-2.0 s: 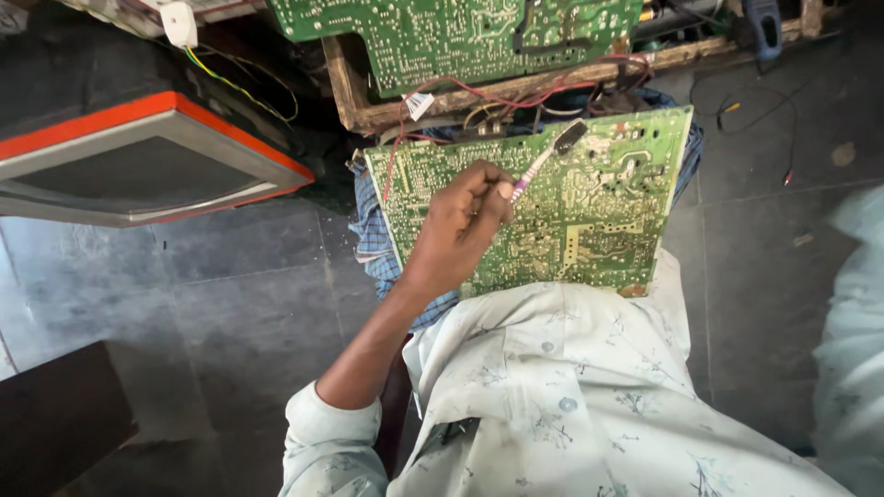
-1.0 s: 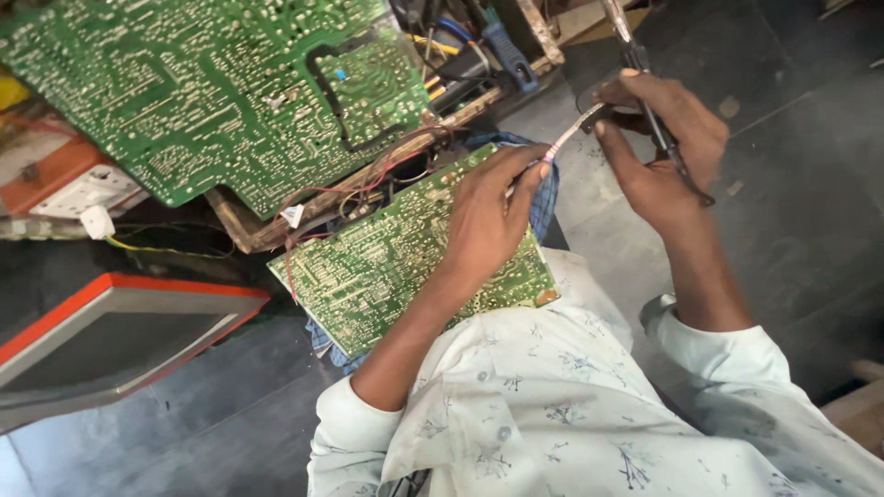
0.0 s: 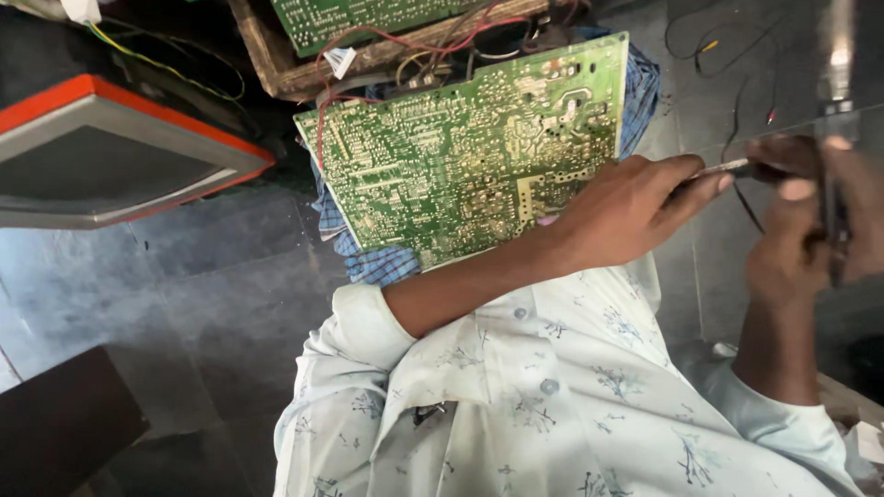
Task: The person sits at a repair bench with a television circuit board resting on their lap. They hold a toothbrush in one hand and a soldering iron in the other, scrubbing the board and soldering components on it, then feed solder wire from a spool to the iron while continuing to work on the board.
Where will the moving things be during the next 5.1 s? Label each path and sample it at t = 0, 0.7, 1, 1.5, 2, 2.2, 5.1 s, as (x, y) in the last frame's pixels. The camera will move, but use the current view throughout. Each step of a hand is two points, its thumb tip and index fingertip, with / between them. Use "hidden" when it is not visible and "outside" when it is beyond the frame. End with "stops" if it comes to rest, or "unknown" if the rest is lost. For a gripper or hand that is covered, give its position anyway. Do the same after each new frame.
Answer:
purple and white toothbrush: (677, 181) (439, 193) (454, 189) (460, 188) (463, 187) (464, 187) (455, 214)
black-handled soldering iron: (834, 117) (684, 172) (684, 163) (697, 148) (699, 142) (697, 142) hidden
left hand: (722, 190)/(691, 194) (455, 173)/(455, 209) (472, 177)/(477, 206) (480, 178)/(474, 204) (483, 179)/(478, 203) (484, 179)/(480, 203) (459, 201)/(475, 220)
right hand: (797, 180)/(807, 154) (714, 196)/(718, 170) (723, 188)/(726, 160) (754, 160)/(734, 152) (759, 152)/(730, 154) (759, 150)/(727, 156) outside

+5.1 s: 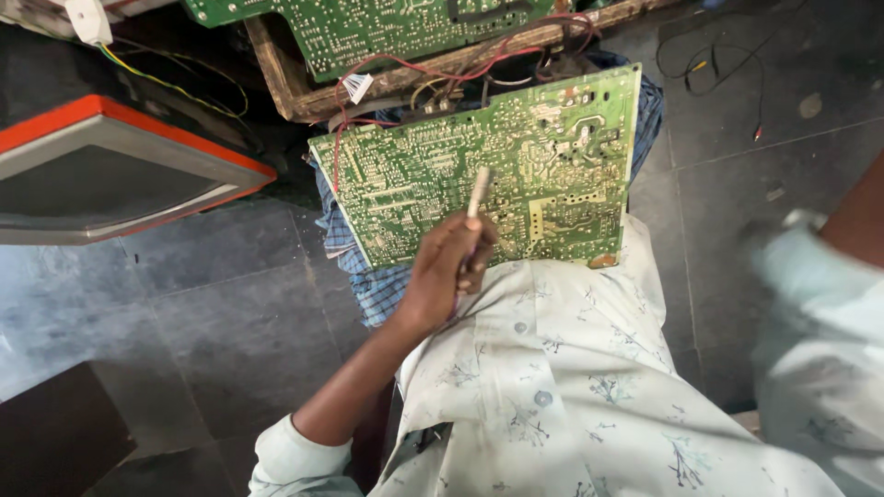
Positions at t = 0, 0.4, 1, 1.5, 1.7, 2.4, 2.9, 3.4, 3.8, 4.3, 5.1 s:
purple and white toothbrush: (470, 237) (468, 229) (465, 216) (464, 211) (462, 211) (465, 209) (465, 206) (473, 188) (504, 165) (506, 152) (515, 123)
black-handled soldering iron: hidden (745, 142) (692, 169) (683, 173) (680, 171) (662, 180) (653, 187) (647, 187) (650, 186) (655, 181) (656, 177)
left hand: (474, 224)/(489, 243) (470, 243)/(492, 226) (464, 226)/(490, 215) (460, 223)/(487, 214) (459, 222)/(486, 214) (462, 221)/(487, 212) (461, 220)/(487, 206) (474, 203)/(479, 172) (493, 181)/(502, 148) (496, 169)/(498, 148) (504, 135)/(495, 136)
right hand: outside/(874, 19) (796, 171)/(795, 151) (718, 195)/(728, 167) (709, 203)/(717, 170) (706, 200)/(715, 170) (668, 211)/(698, 188) (665, 214)/(688, 194) (655, 213)/(682, 196) (658, 213)/(686, 193) (664, 207)/(691, 187) (664, 204)/(692, 180)

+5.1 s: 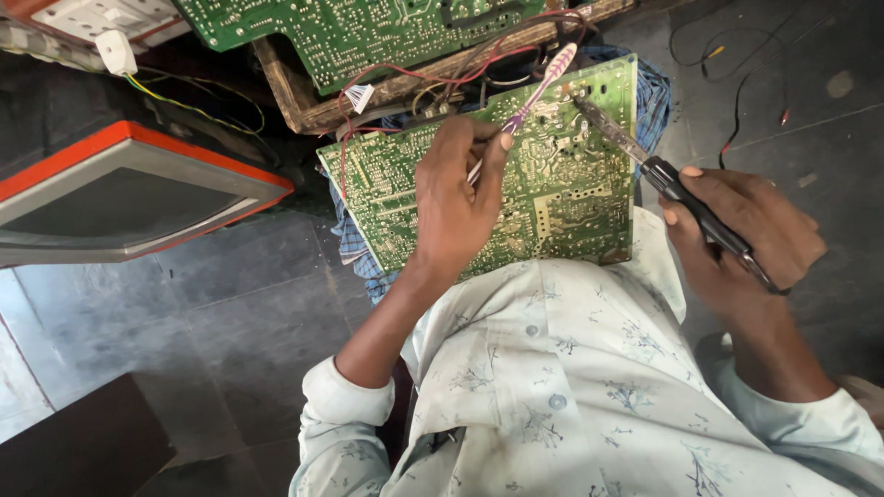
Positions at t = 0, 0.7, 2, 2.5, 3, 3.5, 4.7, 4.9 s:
purple and white toothbrush: (514, 124) (513, 145) (458, 152) (460, 150) (471, 153) (502, 164) (529, 157) (529, 157)
black-handled soldering iron: (656, 170) (819, 154) (705, 154) (718, 120) (728, 128) (727, 129) (677, 191) (674, 192)
left hand: (504, 137)/(496, 138) (492, 161)/(492, 152) (450, 165)/(440, 173) (453, 162)/(442, 173) (462, 166)/(452, 172) (492, 173)/(479, 180) (519, 168)/(503, 172) (519, 167)/(504, 170)
right hand: (666, 196)/(692, 171) (807, 232)/(824, 195) (770, 161)/(751, 163) (797, 114)/(771, 129) (811, 135)/(773, 143) (808, 138)/(773, 151) (703, 215)/(715, 195) (695, 217)/(712, 196)

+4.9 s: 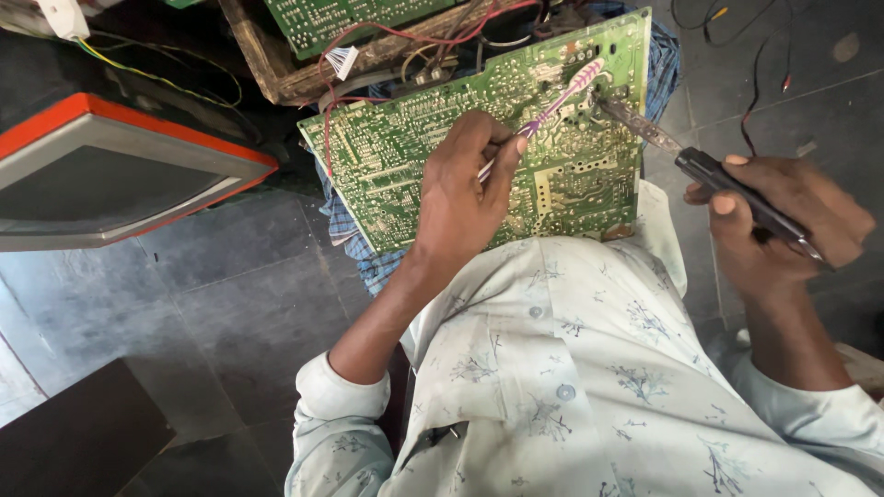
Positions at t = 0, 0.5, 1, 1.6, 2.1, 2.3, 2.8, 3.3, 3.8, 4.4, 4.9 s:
purple and white toothbrush: (532, 127) (529, 129) (531, 129) (524, 125) (523, 126) (527, 128) (532, 145) (543, 176) (498, 181) (427, 148) (443, 147)
black-handled soldering iron: (689, 162) (681, 169) (665, 176) (650, 179) (649, 186) (651, 185) (823, 171) (757, 157) (726, 158) (702, 157) (700, 140)
left hand: (521, 139)/(504, 143) (520, 140)/(504, 144) (522, 138)/(505, 142) (513, 138)/(501, 137) (511, 140)/(498, 141) (514, 142)/(498, 142) (512, 158)/(512, 139) (522, 175)/(522, 167) (487, 176)/(485, 187) (427, 157)/(429, 119) (445, 160)/(442, 121)
right hand: (714, 189)/(731, 165) (693, 200)/(715, 175) (666, 204)/(695, 179) (650, 207)/(669, 187) (658, 208)/(679, 194) (660, 209)/(681, 195) (796, 209)/(810, 188) (796, 199)/(804, 175) (789, 185)/(777, 174) (753, 168)/(744, 166) (760, 140)/(733, 150)

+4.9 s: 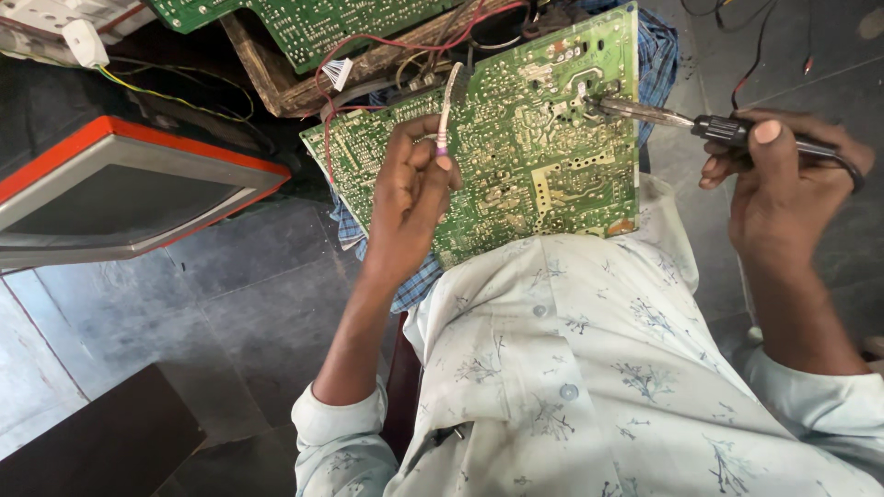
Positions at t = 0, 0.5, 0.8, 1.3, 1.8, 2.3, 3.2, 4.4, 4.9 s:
purple and white toothbrush: (442, 148) (445, 148) (443, 146) (445, 149) (451, 149) (455, 150) (496, 150) (507, 149) (506, 150)
black-handled soldering iron: (706, 127) (706, 122) (703, 124) (717, 120) (732, 91) (729, 106) (726, 105) (746, 136) (729, 152)
left hand: (444, 160)/(441, 122) (448, 157)/(446, 123) (447, 157)/(444, 122) (449, 157)/(447, 123) (452, 158)/(451, 123) (457, 159)/(458, 123) (493, 156)/(495, 126) (500, 158)/(496, 158) (499, 160)/(497, 160)
right hand: (768, 124)/(741, 136) (768, 119)/(741, 134) (769, 122)/(739, 137) (787, 112)/(765, 141) (812, 81)/(779, 96) (805, 99)/(782, 124) (800, 98)/(781, 122) (819, 131)/(799, 151) (791, 149)/(771, 174)

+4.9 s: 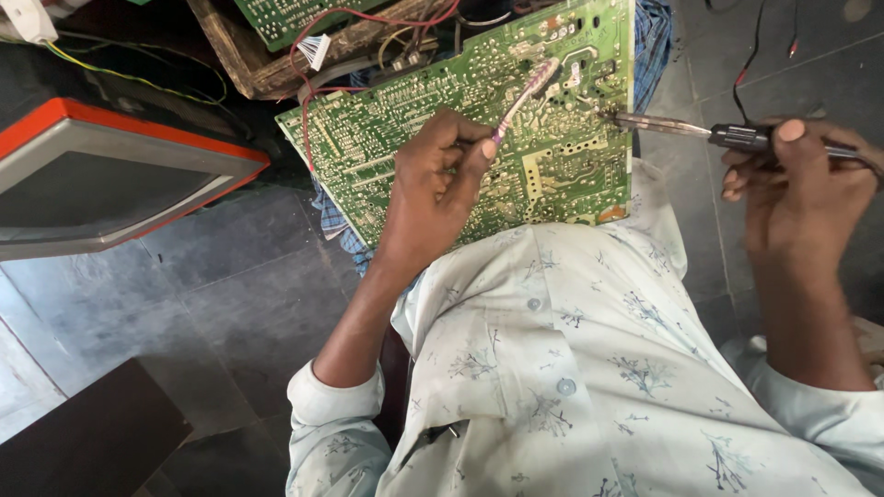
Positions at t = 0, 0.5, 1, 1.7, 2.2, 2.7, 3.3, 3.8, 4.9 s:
purple and white toothbrush: (497, 135) (502, 140) (514, 143) (520, 148) stops
left hand: (490, 146)/(488, 146) (497, 150)/(493, 147) (507, 154)/(502, 151) (515, 158)/(509, 155) stops

